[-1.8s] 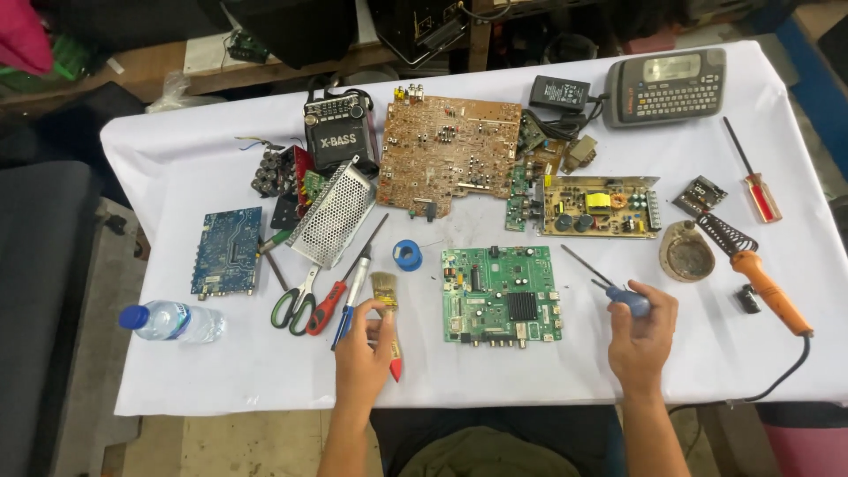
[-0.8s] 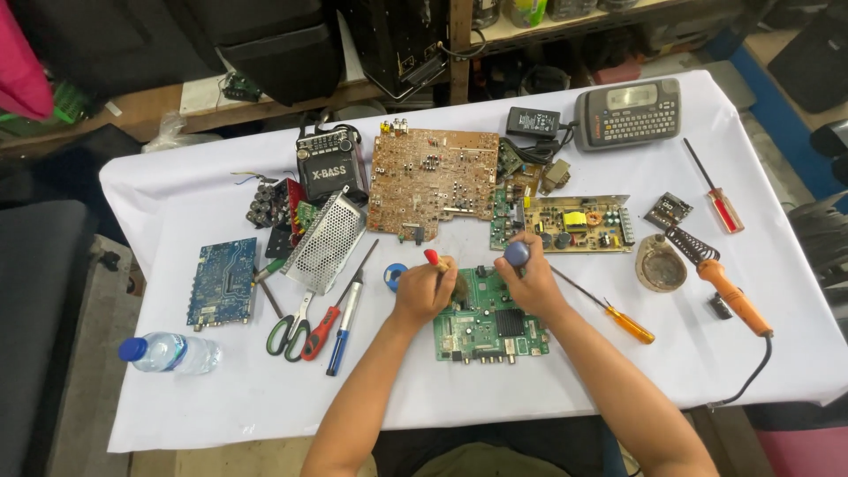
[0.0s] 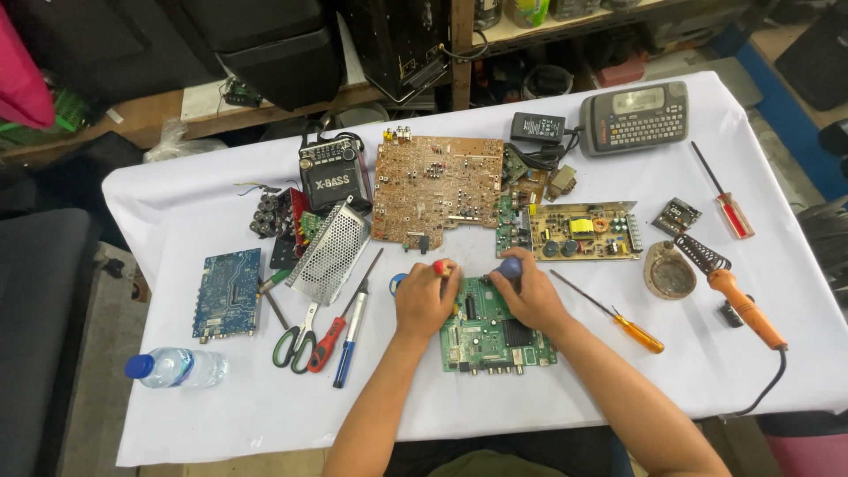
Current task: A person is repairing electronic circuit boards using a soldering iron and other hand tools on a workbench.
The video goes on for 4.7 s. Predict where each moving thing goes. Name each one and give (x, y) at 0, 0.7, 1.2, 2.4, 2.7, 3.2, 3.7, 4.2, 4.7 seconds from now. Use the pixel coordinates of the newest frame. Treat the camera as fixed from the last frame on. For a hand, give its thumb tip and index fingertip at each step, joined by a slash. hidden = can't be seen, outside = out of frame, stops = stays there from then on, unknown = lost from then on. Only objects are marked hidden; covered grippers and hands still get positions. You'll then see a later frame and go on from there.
small paintbrush with red-tipped handle: (447, 273) (437, 273) (428, 270) (436, 275) (454, 274) (448, 277) (443, 270) (447, 280) (442, 275)
blue-handled screwdriver: (505, 272) (497, 272) (489, 264) (480, 273) (481, 273) (484, 271) (492, 265) (514, 249) (544, 247)
left hand: (461, 272)/(456, 270) (448, 267)/(445, 263) (440, 265)/(439, 262) (453, 272)/(450, 266) (463, 276)/(462, 270) (458, 274)/(458, 267) (446, 266)/(442, 266) (459, 273)/(455, 273) (454, 272)/(450, 271)
right hand: (493, 275)/(503, 260) (486, 279)/(500, 255) (480, 272)/(484, 247) (473, 279)/(471, 258) (474, 279)/(474, 256) (475, 277)/(478, 252) (482, 270)/(492, 249) (503, 254)/(517, 235) (532, 250)/(545, 232)

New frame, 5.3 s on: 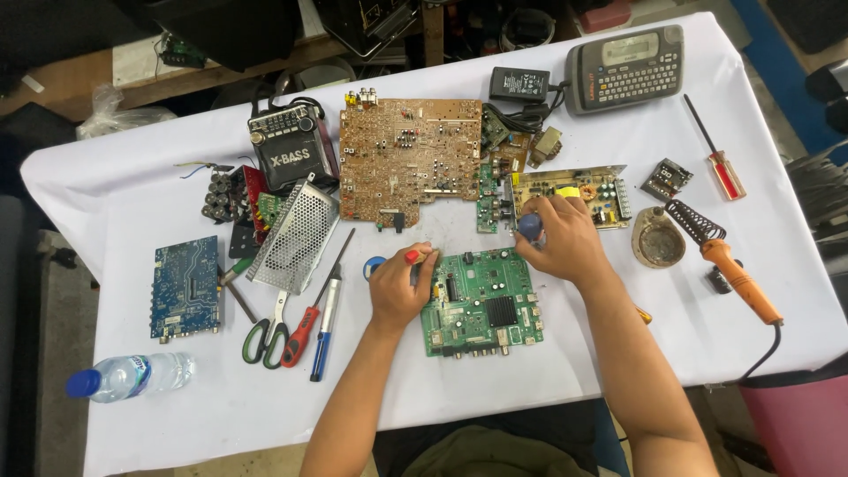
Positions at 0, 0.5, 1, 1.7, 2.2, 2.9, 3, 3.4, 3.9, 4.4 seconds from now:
small paintbrush with red-tipped handle: (423, 257) (440, 268) (435, 266) (431, 265) (429, 264) (433, 265) (423, 260) (427, 266) (436, 267) (432, 259)
left hand: (435, 254)/(430, 252) (455, 270)/(451, 264) (448, 264)/(445, 260) (445, 263)/(440, 259) (444, 262)/(440, 259) (438, 258)/(438, 254) (438, 258)/(435, 256) (429, 257)/(429, 255) (452, 267)/(450, 261) (444, 258)/(438, 254)
right hand: (516, 237)/(528, 216) (510, 241)/(517, 233) (510, 240)/(535, 234) (505, 238)/(524, 235) (508, 241)/(510, 236) (512, 237)/(518, 234) (510, 235)/(516, 233) (505, 233)/(532, 235) (504, 237)/(522, 234) (506, 237)/(520, 228)

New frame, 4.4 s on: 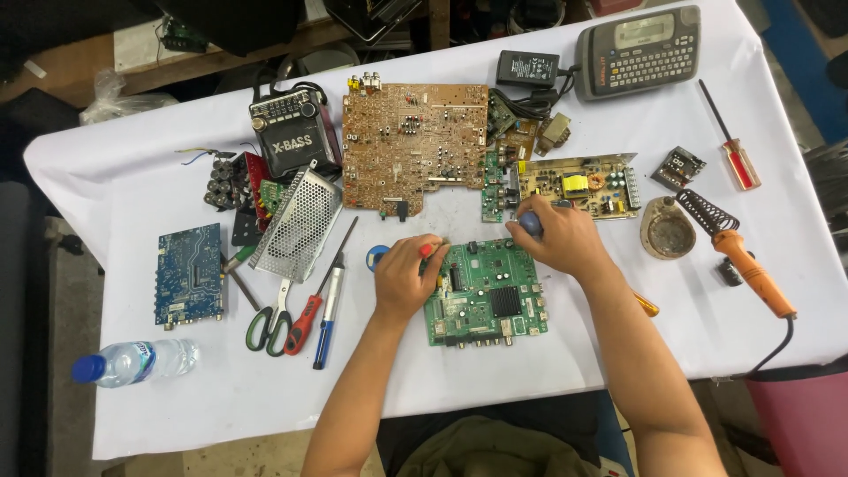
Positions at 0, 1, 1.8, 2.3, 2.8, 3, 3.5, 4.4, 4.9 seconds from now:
small paintbrush with red-tipped handle: (435, 248) (401, 240) (396, 238) (409, 238) stops
blue-handled screwdriver: (527, 224) (467, 260) (472, 249) (473, 250) (472, 250) (474, 247) (471, 249) (466, 254) (463, 256)
left hand: (447, 247)/(440, 243) (411, 230)/(408, 234) (401, 227)/(398, 224) (422, 234)/(415, 236) (414, 235)/(408, 240) (411, 237)/(406, 242) (417, 235)/(412, 237) stops
right hand: (510, 227)/(524, 217) (459, 268)/(456, 252) (466, 257)/(459, 231) (466, 257)/(462, 231) (463, 258)/(462, 230) (463, 256)/(464, 229) (463, 257)/(464, 233) (463, 262)/(459, 240) (461, 265)/(455, 243)

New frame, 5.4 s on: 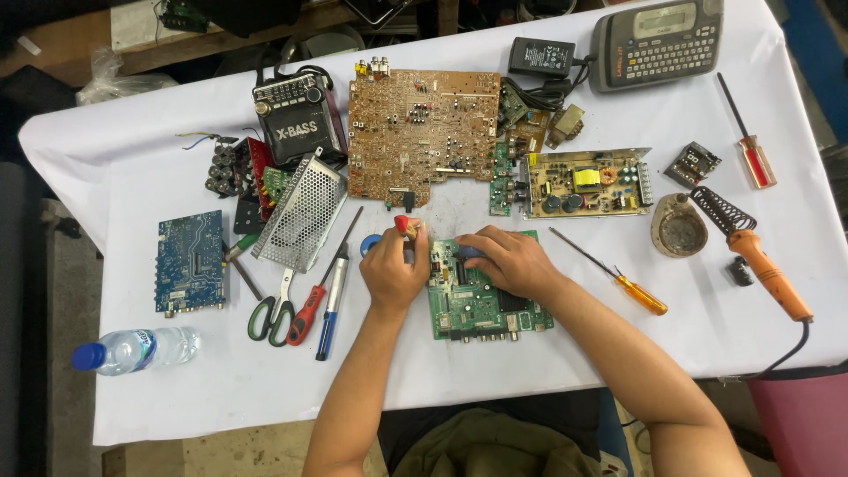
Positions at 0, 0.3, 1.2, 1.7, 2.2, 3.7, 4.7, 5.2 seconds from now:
small paintbrush with red-tipped handle: (409, 231) (411, 231) (409, 229) (407, 230) (405, 231) (414, 231) (391, 232) (388, 232)
blue-handled screwdriver: (468, 253) (465, 252) (469, 245) (469, 245) (470, 243) (473, 239) (452, 236) (439, 240)
left hand: (423, 227)/(418, 227) (425, 228)/(421, 226) (421, 230)/(417, 226) (418, 224)/(415, 221) (417, 223)/(414, 220) (429, 232)/(427, 230) (406, 229)/(404, 229) (402, 224)/(401, 225)
right hand: (466, 262)/(460, 240) (462, 264)/(454, 237) (467, 256)/(477, 228) (467, 254)/(469, 228) (467, 253)/(472, 225) (472, 250)/(479, 224) (450, 247)/(457, 220) (438, 249)/(442, 225)

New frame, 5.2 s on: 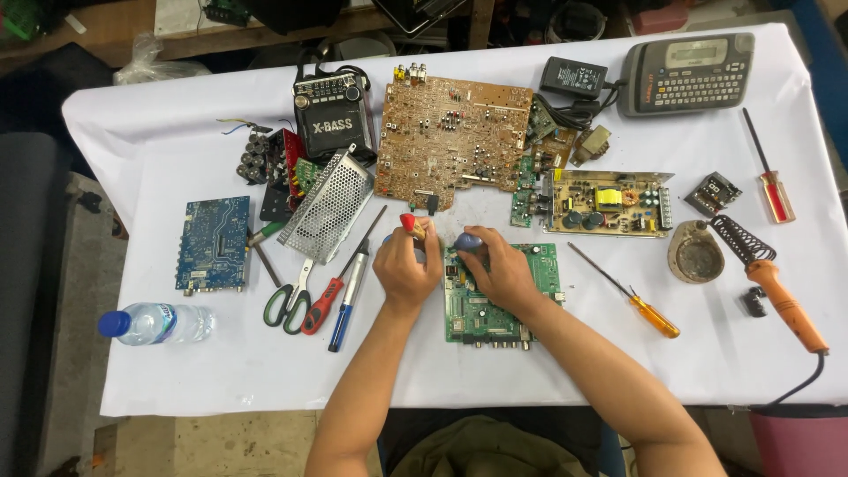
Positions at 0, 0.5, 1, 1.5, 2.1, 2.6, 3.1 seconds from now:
right hand: (460, 252)/(467, 229) (459, 251)/(460, 231) (462, 247)/(448, 227) (458, 254)/(468, 229) (458, 251)/(462, 229) (460, 255)/(458, 234) (459, 258)/(454, 228)

